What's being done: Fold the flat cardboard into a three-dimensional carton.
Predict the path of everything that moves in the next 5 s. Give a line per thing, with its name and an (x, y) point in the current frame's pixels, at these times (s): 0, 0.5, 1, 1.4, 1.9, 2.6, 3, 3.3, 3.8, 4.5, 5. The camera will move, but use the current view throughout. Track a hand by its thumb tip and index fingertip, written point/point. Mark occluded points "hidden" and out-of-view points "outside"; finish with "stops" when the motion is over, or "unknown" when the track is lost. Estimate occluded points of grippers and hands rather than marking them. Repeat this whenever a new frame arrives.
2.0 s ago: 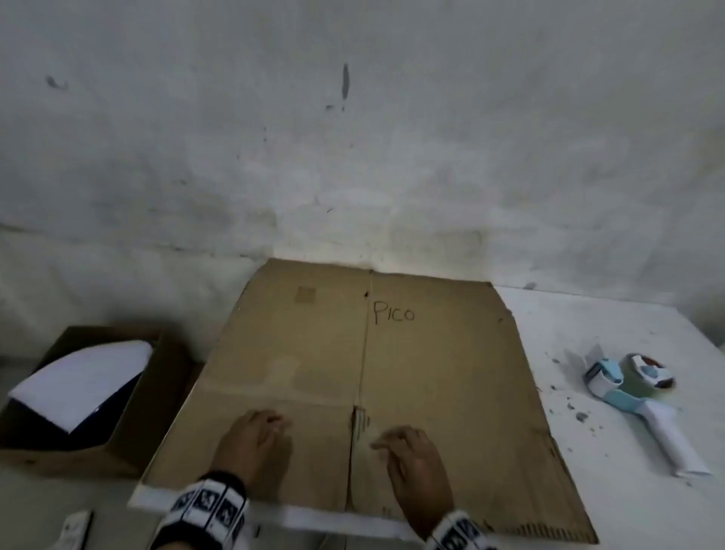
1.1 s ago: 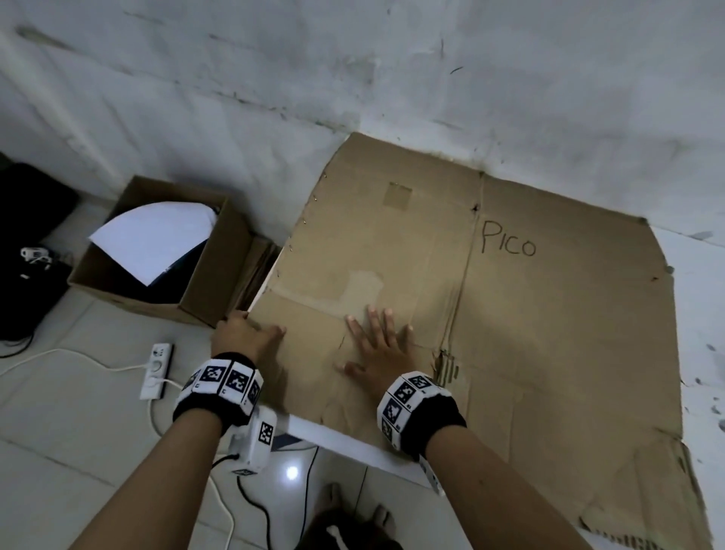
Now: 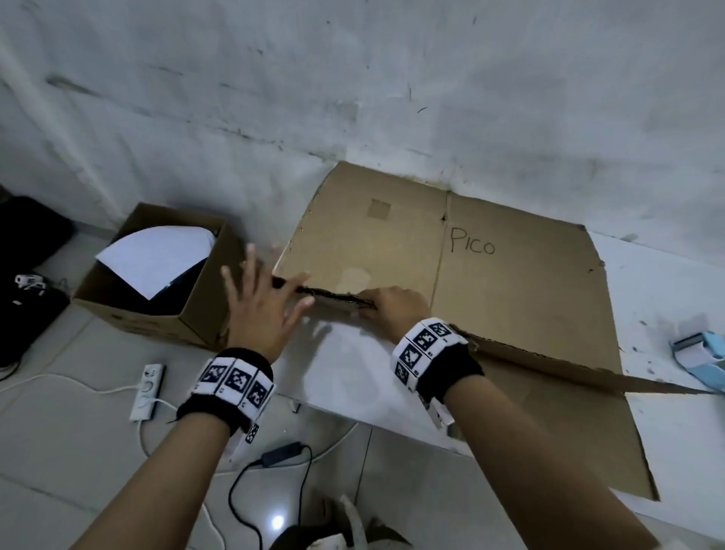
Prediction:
brown cardboard box: (447, 295) (450, 297) (449, 290) (452, 285) (450, 290) (448, 269) (448, 271) (453, 271) (523, 199) (502, 240) (494, 235)
left hand: (312, 291)/(308, 274) (361, 298)/(345, 295) (382, 276)/(379, 275) (461, 298)/(462, 273) (467, 279)/(459, 273) (468, 291)/(461, 280) (448, 303)/(454, 271) (410, 307)/(415, 286) (537, 54)/(538, 26) (648, 79)/(648, 67) (644, 65)/(635, 61)
right hand: (352, 309)/(353, 300) (372, 295)/(373, 297) (401, 285)/(406, 282) (457, 294)/(457, 281) (487, 476)/(482, 430) (506, 325)/(505, 290) (516, 329)/(515, 295) (569, 322)/(570, 305) outside outside (575, 359)/(583, 296)

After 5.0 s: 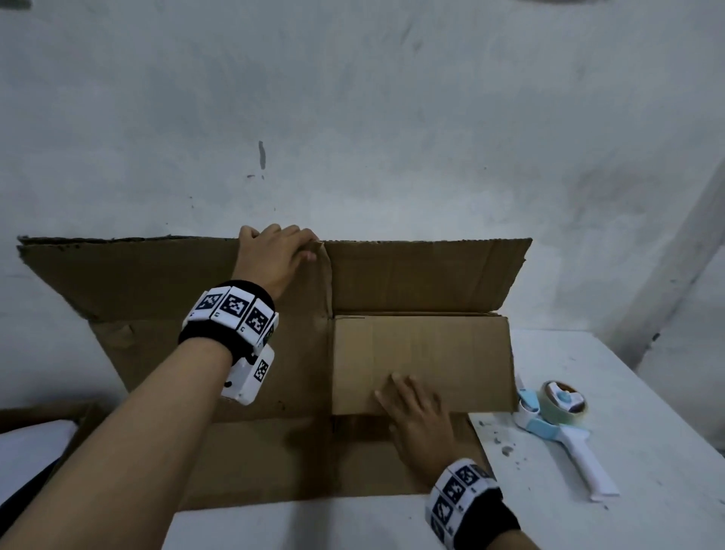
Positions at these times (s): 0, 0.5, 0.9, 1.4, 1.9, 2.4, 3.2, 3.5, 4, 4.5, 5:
brown cardboard box: (317, 357) (316, 368) (316, 377) (323, 372) (304, 373) (271, 377) (246, 399) (246, 385) (265, 394) (296, 404) (303, 405)
left hand: (310, 243)/(314, 239) (307, 269)/(304, 243) (303, 268)/(304, 253) (217, 264)/(216, 250) (76, 269)/(75, 261) (1, 247)/(45, 248) (43, 287)/(53, 287) (51, 257)/(45, 230) (80, 335)/(107, 325) (131, 390)/(131, 334) (143, 386)/(136, 335)
right hand: (394, 455)/(378, 394) (342, 347)/(349, 288) (322, 325)/(320, 301) (304, 270)/(288, 236) (260, 253)/(252, 251) (275, 263)/(252, 253) (266, 305)/(251, 296) (269, 322)/(254, 312) (277, 339)/(257, 324) (258, 443)/(260, 416) (228, 362)/(226, 324)

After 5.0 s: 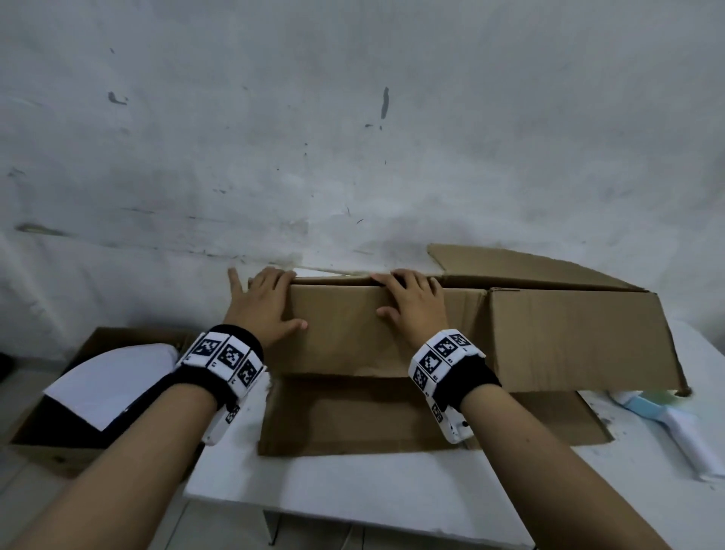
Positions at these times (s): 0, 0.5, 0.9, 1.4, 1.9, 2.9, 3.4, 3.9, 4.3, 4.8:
brown cardboard box: (453, 352) (444, 345) (453, 344) (461, 332) (457, 336) (524, 345) (553, 322) (532, 307) (547, 377) (553, 387)
left hand: (307, 317)/(296, 271) (367, 284)/(358, 262) (439, 282)/(439, 264) (439, 316)/(422, 299) (457, 318)/(434, 317) (443, 310)/(425, 285) (424, 247)/(413, 204) (419, 205)/(419, 156) (443, 288)/(439, 256) (456, 322)/(445, 296)
right hand: (379, 304)/(375, 269) (459, 304)/(467, 265) (472, 312)/(481, 289) (464, 320)/(483, 312) (590, 293)/(583, 276) (633, 300)/(633, 311) (715, 265)/outside (703, 254)/(705, 272) (696, 329)/(712, 345) (665, 348)/(672, 361)

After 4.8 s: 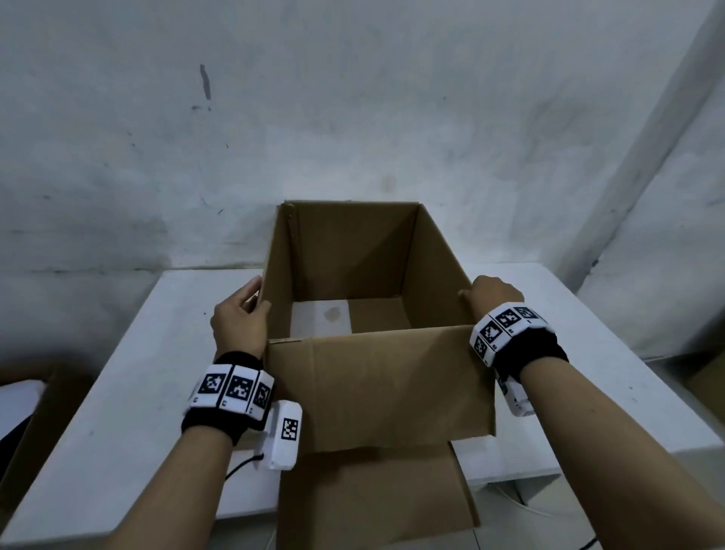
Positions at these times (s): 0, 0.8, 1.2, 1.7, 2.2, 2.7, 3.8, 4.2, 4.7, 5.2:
brown cardboard box: (368, 346) (318, 348) (326, 358) (315, 375) (311, 392) (309, 394) (243, 340) (264, 307) (279, 306) (278, 309)
left hand: (263, 302)/(256, 277) (207, 301)/(210, 272) (205, 323)/(225, 295) (205, 413)/(177, 416) (275, 422)/(241, 430) (293, 466)/(301, 439) (294, 329)/(269, 315) (328, 298)/(319, 271) (331, 304)/(316, 272) (134, 282)/(78, 298)
right hand: (463, 291)/(474, 301) (427, 289)/(431, 295) (358, 314)/(368, 309) (338, 361)/(346, 357) (376, 356)/(387, 348) (339, 378)/(334, 337) (336, 326)/(350, 297) (388, 279)/(416, 277) (349, 268)/(335, 246) (353, 272)/(333, 251)

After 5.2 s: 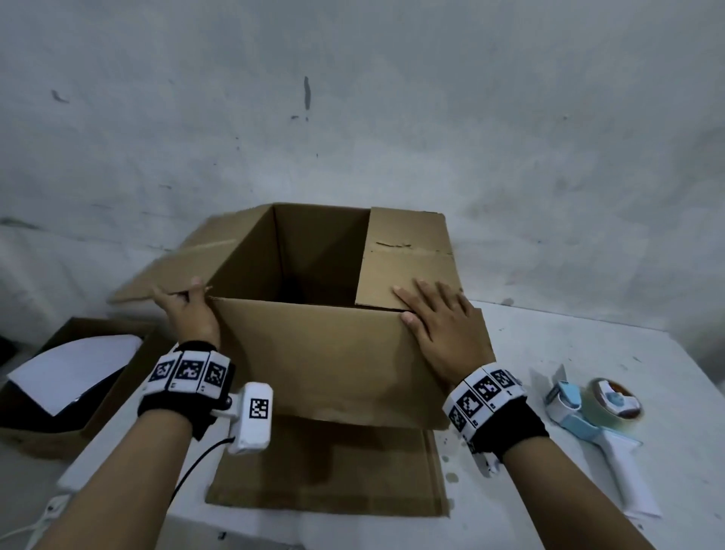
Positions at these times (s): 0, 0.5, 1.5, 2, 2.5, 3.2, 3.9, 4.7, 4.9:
brown cardboard box: (323, 335) (317, 320) (316, 323) (320, 327) (358, 325) (366, 324) (386, 341) (389, 366) (399, 375)
left hand: (196, 281)/(150, 286) (197, 273)/(194, 268) (228, 268)/(236, 246) (286, 285)/(291, 271) (437, 310)/(417, 289) (476, 328)/(443, 298) (472, 349)/(442, 311) (486, 371)/(459, 321) (489, 425)/(448, 382)
right hand: (410, 313)/(395, 282) (387, 298)/(385, 265) (386, 294)/(374, 281) (427, 292)/(428, 271) (443, 288)/(438, 271) (437, 229)/(433, 245) (445, 242)/(452, 247) (434, 272)/(419, 255) (434, 335)/(395, 309)

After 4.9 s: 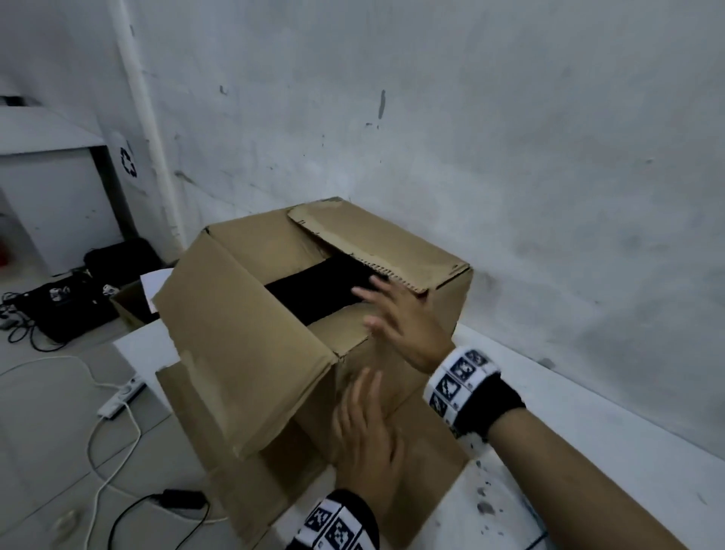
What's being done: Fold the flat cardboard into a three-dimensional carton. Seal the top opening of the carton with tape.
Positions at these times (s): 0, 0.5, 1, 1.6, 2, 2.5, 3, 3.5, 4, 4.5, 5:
brown cardboard box: (312, 340) (299, 330) (327, 330) (336, 316) (345, 322) (342, 324) (349, 322) (332, 325) stops
blue and white tape dispenser: (562, 499) (562, 499) (562, 499) (562, 499) (562, 499) (562, 499) (562, 499) (562, 499) (587, 527) (620, 468) (636, 367)
left hand: (396, 436)/(375, 378) (318, 417)/(272, 363) (351, 348)/(348, 301) (381, 326)/(388, 302) (258, 242)/(259, 235) (280, 227)/(297, 220) (350, 257)/(350, 239) (500, 298)/(502, 268) (506, 535)/(501, 502) (568, 449)/(554, 434) (539, 354)/(544, 308)
right hand: (358, 319)/(348, 292) (308, 361)/(292, 332) (366, 302)/(407, 264) (387, 297)/(410, 275) (374, 305)/(403, 279) (368, 303)/(395, 274) (405, 286)/(410, 268) (550, 404)/(530, 392) outside (598, 513)/(616, 533) (573, 409)/(595, 404)

